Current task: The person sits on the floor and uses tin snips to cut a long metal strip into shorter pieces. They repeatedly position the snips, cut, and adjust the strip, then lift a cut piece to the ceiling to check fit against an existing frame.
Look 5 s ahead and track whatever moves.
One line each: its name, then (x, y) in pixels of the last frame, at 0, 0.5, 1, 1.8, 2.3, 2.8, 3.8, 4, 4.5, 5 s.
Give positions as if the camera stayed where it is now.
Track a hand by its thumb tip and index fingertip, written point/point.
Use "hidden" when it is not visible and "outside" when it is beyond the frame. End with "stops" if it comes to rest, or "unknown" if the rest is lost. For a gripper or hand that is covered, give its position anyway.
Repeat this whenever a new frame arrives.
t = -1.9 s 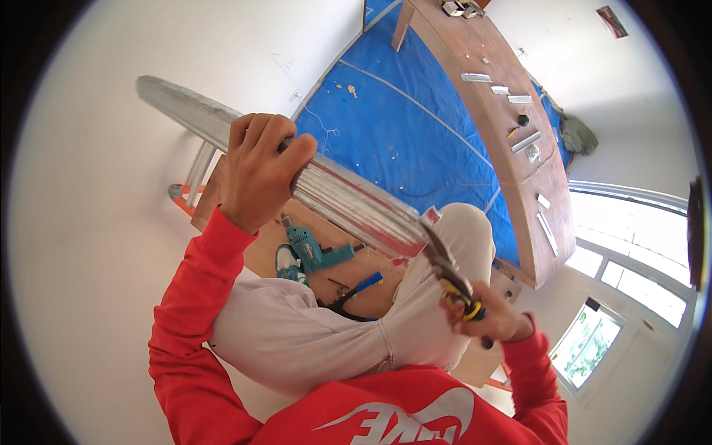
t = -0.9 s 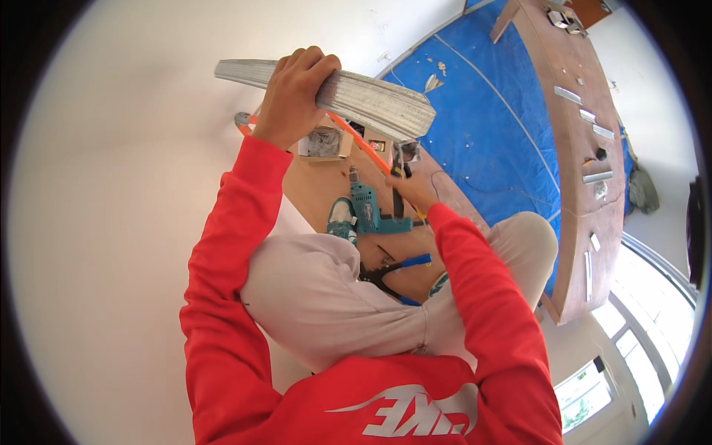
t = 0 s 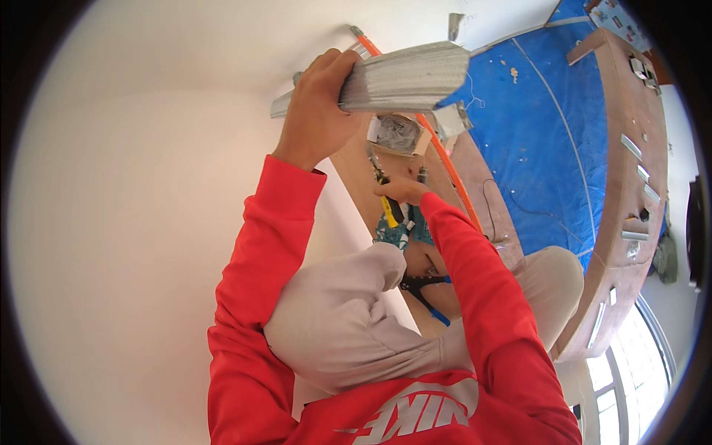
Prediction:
long silver metal strip: (365, 83) (356, 109) (361, 91) (436, 102) (397, 78) (410, 82) (408, 79) (395, 75) outside hidden
yellow-handled tin snips: (385, 195) (377, 181) (382, 182) (382, 182) (382, 182) (382, 182) (382, 182) (382, 182) (382, 182) hidden
left hand: (359, 94)/(359, 66) (366, 104)/(381, 93) (384, 95)/(399, 84) (450, 110)/(466, 103) (427, 82)/(446, 71) (436, 89)/(450, 71) (447, 81)/(459, 75) (436, 84)/(441, 67) outside unknown
right hand: (376, 194)/(383, 192) (381, 184)/(396, 175) (512, 103)/(492, 125) (609, 166)/(600, 152) (535, 174)/(557, 146) (556, 156)/(562, 148) (555, 151)/(554, 147) (578, 155)/(571, 154) (583, 139)/(601, 136) (572, 125)/(578, 130)

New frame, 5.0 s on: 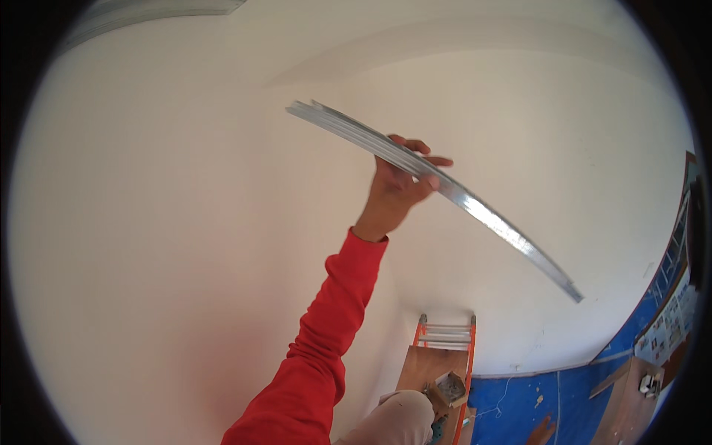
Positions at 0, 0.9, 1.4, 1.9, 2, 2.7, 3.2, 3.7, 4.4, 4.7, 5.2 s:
long silver metal strip: (436, 178) outside outside outside outside outside outside stops
left hand: (430, 172)/(415, 141) outside outside outside outside outside outside outside outside outside outside
right hand: (551, 417)/(554, 423) (509, 421)/(516, 421) (507, 418)/(514, 419) (505, 418)/(511, 418) (505, 418)/(511, 418) (502, 419)/(507, 419) stops

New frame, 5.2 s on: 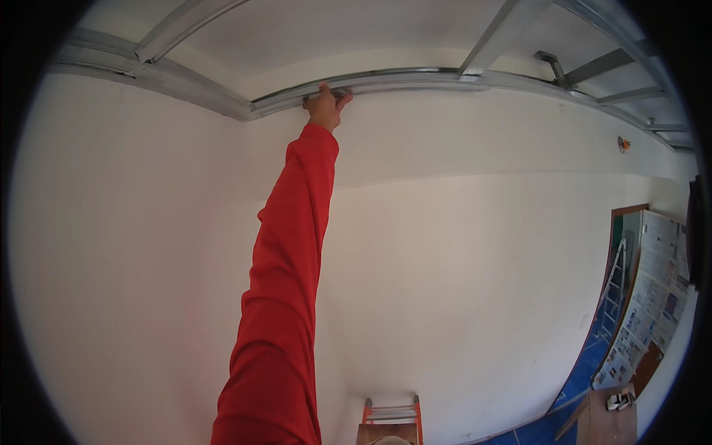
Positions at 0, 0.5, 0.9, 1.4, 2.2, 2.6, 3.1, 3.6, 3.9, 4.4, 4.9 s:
long silver metal strip: (365, 83) (369, 87) (370, 93) (347, 91) (349, 90) (363, 97) (365, 84) (363, 82) (356, 83) stops
left hand: (323, 83)/(317, 99) (317, 83)/(325, 92) (319, 91)/(328, 99) (296, 90)/(307, 98) (299, 91)/(309, 99) (309, 94)/(319, 100) (314, 85)/(317, 89) (312, 84)/(309, 89) (310, 84)/(305, 86) (306, 85)/(303, 89) (301, 93)/(299, 97)

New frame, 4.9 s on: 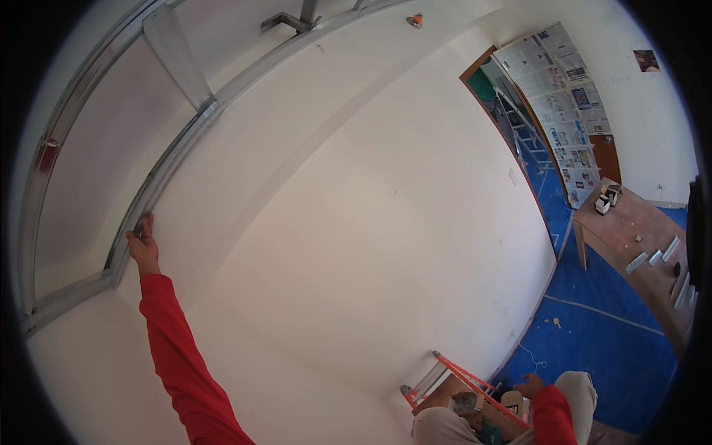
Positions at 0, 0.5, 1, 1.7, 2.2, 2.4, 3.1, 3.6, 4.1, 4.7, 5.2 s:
long silver metal strip: (156, 189) (156, 189) (152, 197) (149, 196) (154, 188) (157, 185) (162, 179) (158, 184) (161, 179) (160, 181) (268, 168)
left hand: (127, 229)/(131, 231) (124, 232)/(129, 233) (122, 240)/(127, 240) (119, 241)/(125, 242) (123, 230)/(130, 232) (124, 230)/(132, 230) (130, 213)/(140, 214) (129, 213)/(139, 215) (130, 216)/(135, 217) (130, 217)/(136, 216) (186, 243)/(204, 229)
right hand: (513, 388)/(526, 379) (514, 386)/(526, 375) (515, 386)/(526, 377) (516, 385)/(526, 376) (516, 384)/(527, 375) (517, 385)/(528, 375) (524, 377)/(531, 366) (523, 378)/(527, 373) (518, 384)/(519, 377) (521, 383)/(519, 378) (491, 331)/(507, 292)

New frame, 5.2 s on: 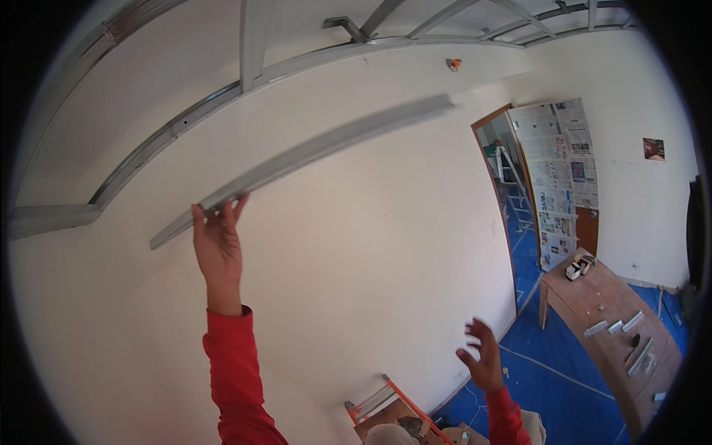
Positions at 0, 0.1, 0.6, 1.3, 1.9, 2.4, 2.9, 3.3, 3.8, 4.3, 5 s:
long silver metal strip: (298, 158) (400, 228) (383, 270) (229, 173) (177, 139) (174, 136) (169, 143) (171, 157) (185, 180) (456, 338) (454, 375)
left hand: (194, 204)/(215, 196) (285, 230)/(310, 226) (437, 304)/(391, 269) (198, 177)/(206, 181) (144, 142)/(157, 144) (147, 140)/(156, 142) (140, 151)/(151, 151) (148, 155)/(152, 163) (161, 212)/(166, 206) (435, 336)/(435, 333) (446, 370)/(445, 371)
right hand: (458, 356)/(478, 325) (477, 296)/(514, 247) (418, 293)/(414, 282) (351, 331)/(329, 316) (426, 357)/(420, 336) (477, 401)/(486, 381) (489, 415)/(496, 401) (492, 415)/(495, 404) (480, 419)/(489, 405) (498, 363)/(504, 337) (496, 391)/(498, 380)

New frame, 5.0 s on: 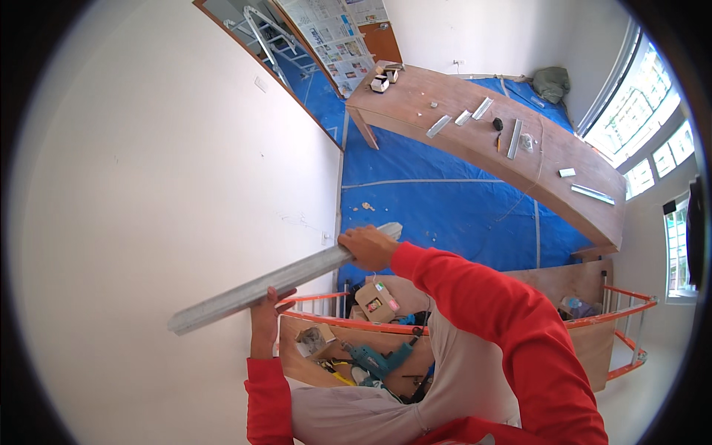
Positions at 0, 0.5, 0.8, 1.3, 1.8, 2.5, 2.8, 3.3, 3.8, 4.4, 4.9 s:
long silver metal strip: (287, 278) (266, 278) (293, 265) (413, 215) (338, 270) (313, 295) (294, 289) (307, 295) (312, 297) (308, 282) (269, 269)
left hand: (269, 283)/(275, 279) (256, 273)/(250, 267) (269, 292)/(258, 288) (335, 329)/(325, 306) (332, 305)/(306, 272) (317, 297)/(318, 288) (317, 296)/(318, 287) (329, 292)/(331, 283) (333, 303)/(334, 296) (340, 285)/(323, 266) (275, 272)/(250, 261)
right hand: (354, 259)/(346, 246) (357, 263)/(352, 254) (360, 254)/(367, 251) (416, 240)/(417, 236) (367, 272)/(366, 268) (309, 312)/(309, 279) (311, 306)/(306, 282) (333, 295)/(318, 285) (334, 299)/(321, 294) (324, 290)/(317, 272) (324, 416)/(281, 386)

